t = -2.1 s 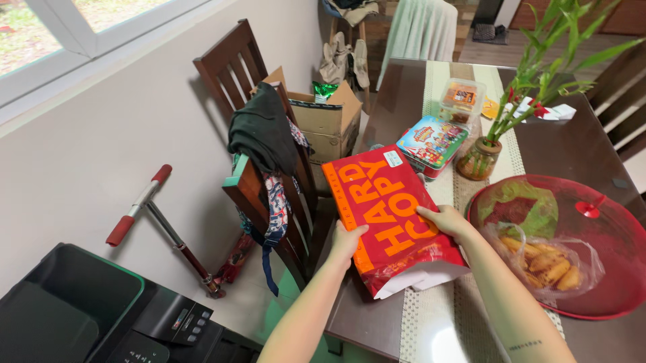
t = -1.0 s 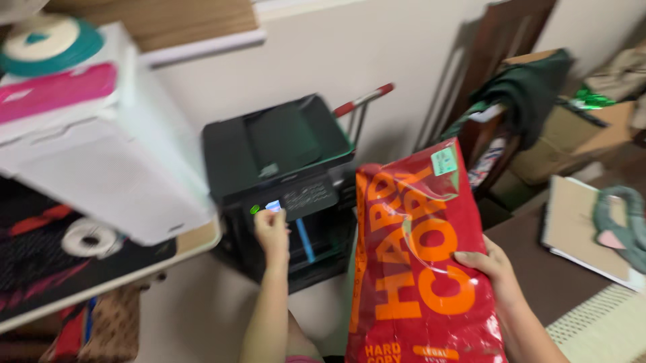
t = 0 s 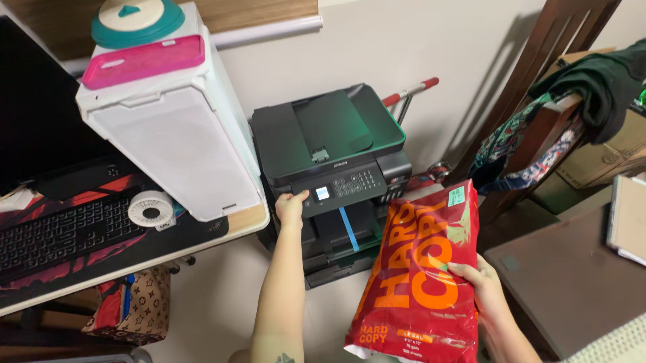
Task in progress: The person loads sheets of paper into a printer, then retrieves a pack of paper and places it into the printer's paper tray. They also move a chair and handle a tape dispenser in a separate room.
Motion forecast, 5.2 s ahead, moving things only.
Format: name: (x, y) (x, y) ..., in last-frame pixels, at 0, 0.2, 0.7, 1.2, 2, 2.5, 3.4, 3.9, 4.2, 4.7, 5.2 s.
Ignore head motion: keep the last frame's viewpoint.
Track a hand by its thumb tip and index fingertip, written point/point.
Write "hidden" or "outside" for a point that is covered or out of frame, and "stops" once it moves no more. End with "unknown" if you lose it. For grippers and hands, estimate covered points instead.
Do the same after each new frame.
red Hard Copy paper pack: (422, 274) (424, 274) (416, 278) (411, 290) (413, 321) (399, 309) (422, 309) (374, 328) (374, 331) (396, 334) (430, 337)
printer output tray with blue tape: (348, 232) (348, 232) (348, 232) (348, 232) (359, 217) hidden hidden hidden hidden hidden hidden
black plastic drawer: (343, 270) (343, 270) (343, 270) (343, 270) (343, 270) (343, 270) (348, 266) (355, 283) stops
clear plastic packet: hidden hidden hidden hidden hidden hidden (344, 269) hidden hidden hidden (355, 292)
left hand: (307, 191)/(297, 200) (308, 183)/(296, 185) (335, 196)/(333, 175) (339, 210)/(329, 210) (337, 209)/(335, 205) (362, 255)/(360, 262) (355, 282)/(368, 301) (334, 321)/(336, 311) (341, 326)/(331, 312) (342, 302)/(338, 323) (365, 325)/(364, 316)
right hand: (454, 264)/(450, 250) (456, 262)/(452, 248) (447, 262)/(442, 249) (440, 276)/(436, 267) (435, 307)/(432, 297) (429, 297)/(422, 295) (452, 295)/(438, 289) (397, 308)/(390, 307) (396, 314)/(391, 306) (418, 320)/(412, 307) (456, 329)/(451, 318)

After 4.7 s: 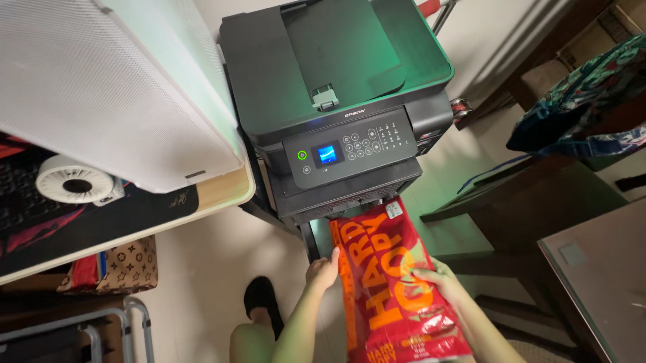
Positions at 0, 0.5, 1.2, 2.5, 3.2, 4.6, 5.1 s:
red Hard Copy paper pack: (392, 284) (429, 292) (409, 298) (346, 244) (348, 256) hidden hidden
printer control panel: (349, 147) (349, 147) (349, 147) (349, 147) (349, 147) (288, 155) (280, 150)
black plastic drawer: (348, 242) (348, 242) (348, 242) (348, 242) (362, 255) (316, 242) (316, 242)
clear plastic packet: hidden (349, 237) (357, 227) (343, 249) (338, 250) hidden hidden
left hand: (335, 249)/(330, 267) (357, 269)/(357, 261) (360, 252)/(369, 231) (375, 276)/(385, 259) (382, 260)/(378, 220) (283, 176)/(282, 177) (282, 179)/(281, 169)
right hand: (417, 273)/(410, 258) (460, 287)/(453, 273) (427, 286)/(419, 270) (388, 309)/(386, 311) (375, 297)/(368, 300) (343, 157)/(340, 158) (348, 157)/(349, 154)

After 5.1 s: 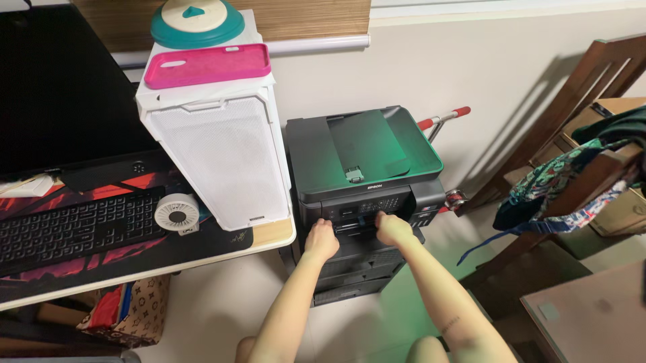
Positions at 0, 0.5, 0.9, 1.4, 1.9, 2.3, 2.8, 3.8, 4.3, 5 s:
left hand: (329, 237)/(329, 228) (341, 242)/(340, 235) (357, 243)/(357, 238) (447, 233)/(449, 228) (445, 220)/(443, 205) (321, 181)/(322, 169) (278, 103)/(280, 96) (300, 132)/(295, 111) (441, 343)/(457, 277) outside
right hand: (381, 227)/(381, 224) (371, 228)/(363, 234) (366, 236)/(361, 237) (466, 224)/(457, 214) (462, 215)/(451, 209) (356, 167)/(348, 154) (290, 113)/(295, 108) (297, 166)/(312, 135) (426, 357)/(467, 313) outside

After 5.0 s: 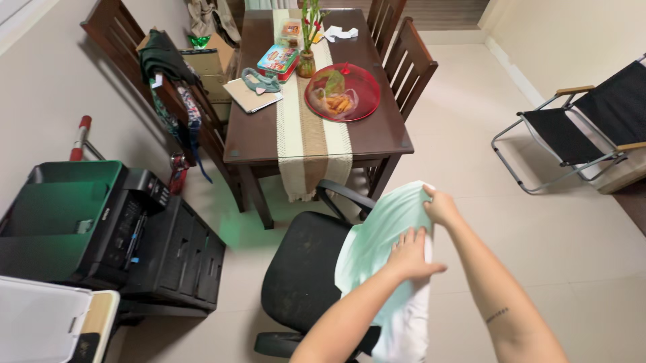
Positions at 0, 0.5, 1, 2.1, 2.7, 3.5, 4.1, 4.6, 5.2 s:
black office chair draped with white cloth: (338, 277) (333, 282) (296, 260) stops
left hand: (441, 270)/(419, 228) (396, 271)/(384, 225) (491, 238)/(485, 194) outside outside outside outside outside outside
right hand: (424, 204)/(425, 185) (388, 210)/(391, 188) (497, 239)/(494, 202) outside outside outside outside outside outside

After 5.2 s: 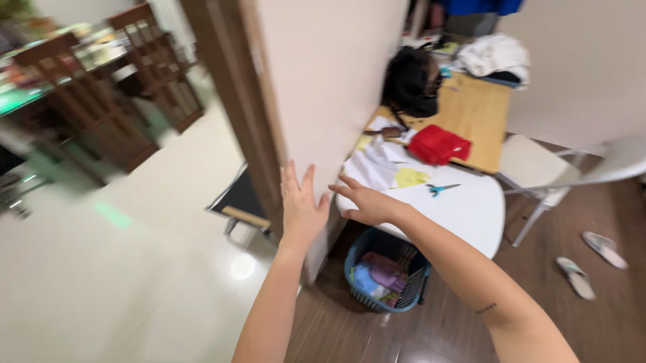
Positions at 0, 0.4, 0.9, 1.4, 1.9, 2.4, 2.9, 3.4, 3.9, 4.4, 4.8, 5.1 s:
brown curtain: outside outside outside outside (60, 189) (191, 171) (54, 218) outside outside hidden hidden hidden
left hand: (326, 195)/(311, 165) (156, 246)/(99, 225) (41, 303)/outside (34, 278)/(19, 277) (240, 122)/(223, 82) (321, 137)/(308, 100) (215, 189)/(210, 202) (168, 151)/(146, 148) (72, 172)/(66, 166) (63, 152)/(51, 142) (65, 126)/(53, 113) (38, 115)/(24, 101)
right hand: (346, 217)/(330, 185) (205, 251)/(174, 222) (77, 317)/(46, 287) (90, 329)/(60, 283) (258, 243)/(252, 200) (318, 211)/(324, 174) (274, 228)/(262, 206) (191, 212)/(185, 185) (154, 161)/(152, 141) (84, 134)/(74, 120) (66, 124)/(53, 112) (54, 105)/(46, 95)

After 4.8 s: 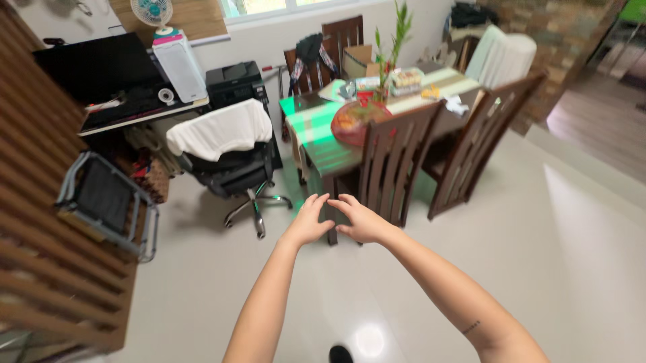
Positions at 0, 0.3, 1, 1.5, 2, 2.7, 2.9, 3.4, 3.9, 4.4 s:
black plastic drawer: hidden hidden (283, 125) (283, 125) (283, 125) (298, 123) (300, 122) (303, 126) (299, 121) (294, 123)
black office chair draped with white cloth: (228, 153) (228, 153) (258, 135) (237, 129) (223, 217) stops
small pink tape dispenser: hidden hidden hidden hidden hidden hidden hidden (296, 115) (297, 118) (285, 99)
left hand: (330, 221)/(324, 190) (298, 160)/(293, 136) (291, 118)/(296, 114) (268, 116)/(267, 118) (270, 107)/(273, 104) (276, 116)/(279, 108) (278, 115)/(281, 107) (291, 120)/(292, 112) (294, 123)/(295, 115) (281, 105)/(285, 95)
right hand: (339, 231)/(330, 201) (321, 154)/(318, 134) (306, 120)/(307, 120) (294, 121)/(296, 117) (290, 117)/(295, 118) (295, 123)/(296, 120) (299, 127)/(299, 124) (305, 135)/(305, 135) (300, 131)/(299, 133) (292, 127)/(293, 128)

